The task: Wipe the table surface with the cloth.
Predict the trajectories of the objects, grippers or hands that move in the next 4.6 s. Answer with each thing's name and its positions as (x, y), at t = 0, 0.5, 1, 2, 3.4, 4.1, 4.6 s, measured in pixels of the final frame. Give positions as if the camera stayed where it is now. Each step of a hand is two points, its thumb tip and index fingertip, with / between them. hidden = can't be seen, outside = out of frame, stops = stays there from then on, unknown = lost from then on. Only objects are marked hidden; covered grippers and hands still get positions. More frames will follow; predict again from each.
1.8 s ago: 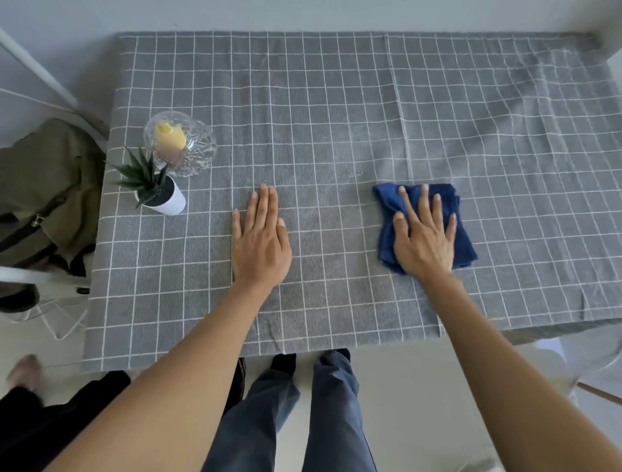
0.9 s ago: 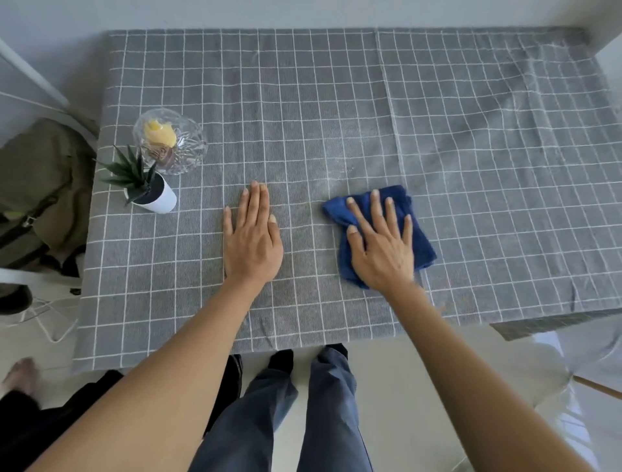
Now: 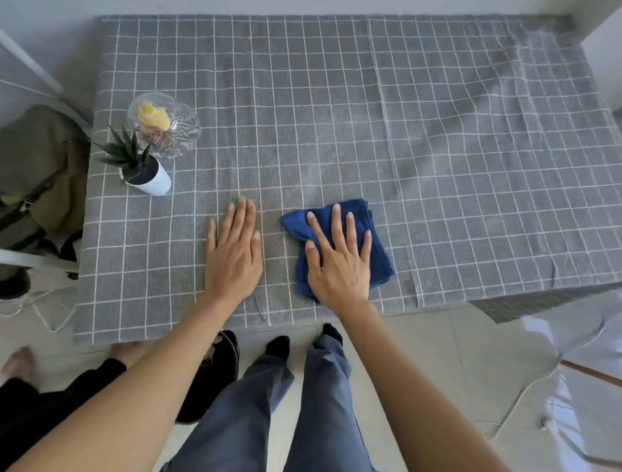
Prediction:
blue cloth: (340, 248) (393, 251) (330, 269) (366, 265) (339, 254) (338, 239) (347, 198)
left hand: (256, 232)/(248, 202) (248, 237)/(241, 205) (251, 238)/(243, 206) (248, 237)/(241, 206) (247, 238)/(240, 207) (254, 187)/(243, 158) (242, 170)/(233, 142)
right hand: (311, 243)/(314, 213) (373, 240)/(379, 211) (306, 265)/(305, 234) (347, 256)/(349, 225) (315, 246)/(313, 218) (316, 229)/(317, 201) (329, 180)/(338, 156)

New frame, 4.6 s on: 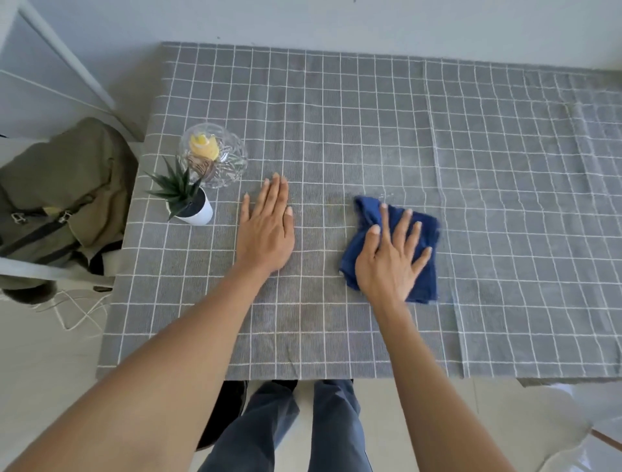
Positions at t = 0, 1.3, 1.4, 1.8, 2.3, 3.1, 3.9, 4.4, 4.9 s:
blue cloth: (393, 249) (337, 213) (322, 222) (328, 219) (387, 211) (411, 209) (421, 208) (413, 213) (405, 215)
left hand: (285, 208)/(279, 178) (251, 217)/(244, 186) (251, 218)/(243, 186) (251, 217)/(243, 185) (248, 217)/(242, 186) (329, 192)/(327, 163) (305, 195)/(302, 165) stops
right hand: (376, 229)/(387, 203) (312, 199)/(315, 175) (294, 210)/(294, 185) (300, 208)/(301, 182) (368, 196)/(374, 172) (391, 195)/(403, 169) (406, 192)/(413, 169) (393, 197)/(397, 174) (389, 199)/(391, 174)

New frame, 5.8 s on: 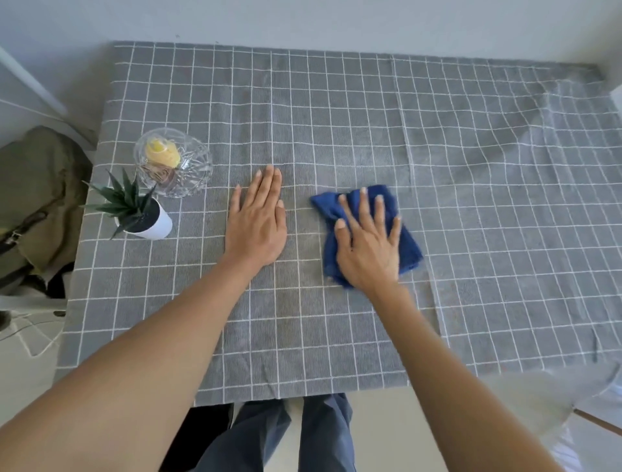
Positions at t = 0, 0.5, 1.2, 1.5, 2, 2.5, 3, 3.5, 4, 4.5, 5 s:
blue cloth: (367, 235) (381, 227) (399, 219) (375, 230) (420, 215) (364, 184) (369, 181) (409, 175) (410, 165) (388, 152) (366, 183)
left hand: (277, 202)/(273, 170) (276, 201)/(271, 169) (277, 201)/(271, 169) (277, 201)/(272, 168) (291, 177)/(285, 147) (284, 161)/(279, 132) stops
right hand: (343, 221)/(345, 193) (357, 212)/(365, 185) (378, 204)/(385, 179) (355, 218)/(351, 190) (408, 198)/(411, 172) (335, 174)/(335, 147) (345, 166)/(347, 141) (389, 158)/(395, 137) (393, 148)/(399, 128) (369, 136)/(369, 115) (342, 171)/(339, 146)

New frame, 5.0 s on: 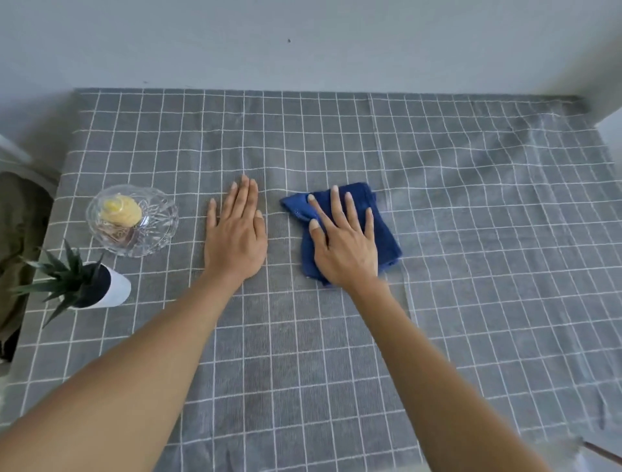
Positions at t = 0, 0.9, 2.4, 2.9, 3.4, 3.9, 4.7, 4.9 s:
blue cloth: (343, 232) (412, 236) (481, 252) (423, 293) (475, 288) (384, 347) (289, 376) (343, 351)
left hand: (255, 211)/(248, 179) (294, 234)/(283, 201) (307, 254)/(299, 221) (307, 253)/(300, 221) (303, 283)/(297, 247) (272, 323)/(268, 283) (170, 360)/(166, 316) (165, 360)/(160, 316)
right hand: (316, 220)/(314, 192) (387, 221)/(388, 194) (463, 237)/(465, 210) (398, 282)/(396, 249) (451, 271)/(454, 242) (358, 339)/(356, 299) (253, 374)/(251, 331) (318, 337)/(319, 299)

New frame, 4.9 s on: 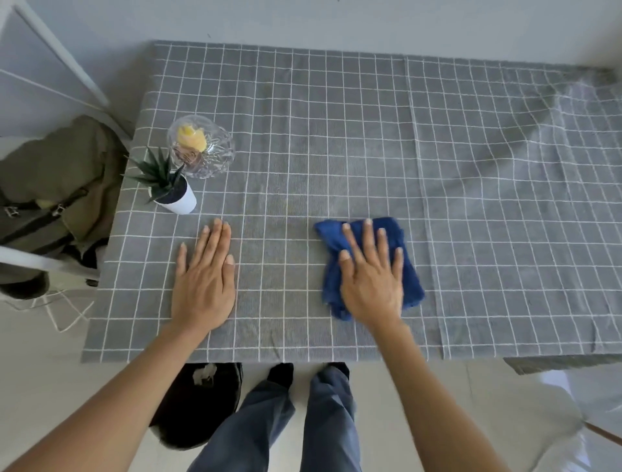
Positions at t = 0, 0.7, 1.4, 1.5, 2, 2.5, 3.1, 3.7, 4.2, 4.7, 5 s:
blue cloth: (370, 266) (333, 266) (371, 220) (360, 218) (360, 199) (305, 244) (327, 268) (312, 275) (314, 268) (313, 257) (329, 241)
left hand: (226, 257)/(222, 226) (224, 257)/(221, 224) (224, 257)/(219, 224) (224, 257)/(219, 224) (223, 257)/(219, 224) (225, 257)/(221, 224) (225, 257)/(220, 224) (283, 286)/(271, 244) (305, 321)/(300, 278) (288, 283)/(300, 244) (272, 277)/(290, 225)
right hand: (350, 253)/(352, 223) (313, 252)/(318, 223) (354, 202)/(366, 181) (340, 198)/(354, 176) (341, 186)/(348, 164) (280, 237)/(278, 208) (303, 254)/(311, 223) (324, 320)/(330, 275) (346, 304)/(348, 258) (355, 284)/(350, 246) (373, 252)/(368, 206)

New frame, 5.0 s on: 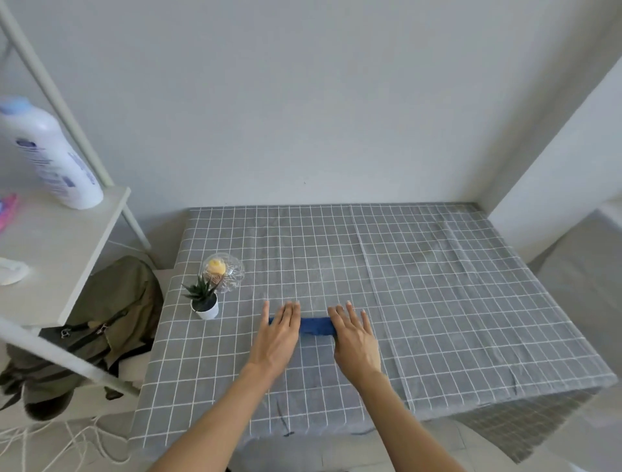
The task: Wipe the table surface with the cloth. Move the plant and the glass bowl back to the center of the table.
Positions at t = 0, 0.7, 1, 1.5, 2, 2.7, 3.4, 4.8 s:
blue cloth: (313, 326) (455, 291) (529, 295) (567, 280) (566, 329) (571, 332) (559, 331) (551, 344)
left hand: (275, 359)/(286, 318) (417, 283)/(413, 257) (477, 289)/(470, 265) (519, 287)/(511, 263) (533, 358)/(524, 328) (545, 332)/(511, 315) (523, 336)/(498, 315) (429, 278)/(408, 259)
right hand: (342, 330)/(334, 299) (450, 297)/(439, 268) (510, 291)/(499, 265) (554, 295)/(539, 269) (572, 355)/(553, 327) (550, 330)/(525, 311) (542, 330)/(536, 309) (485, 271)/(477, 255)

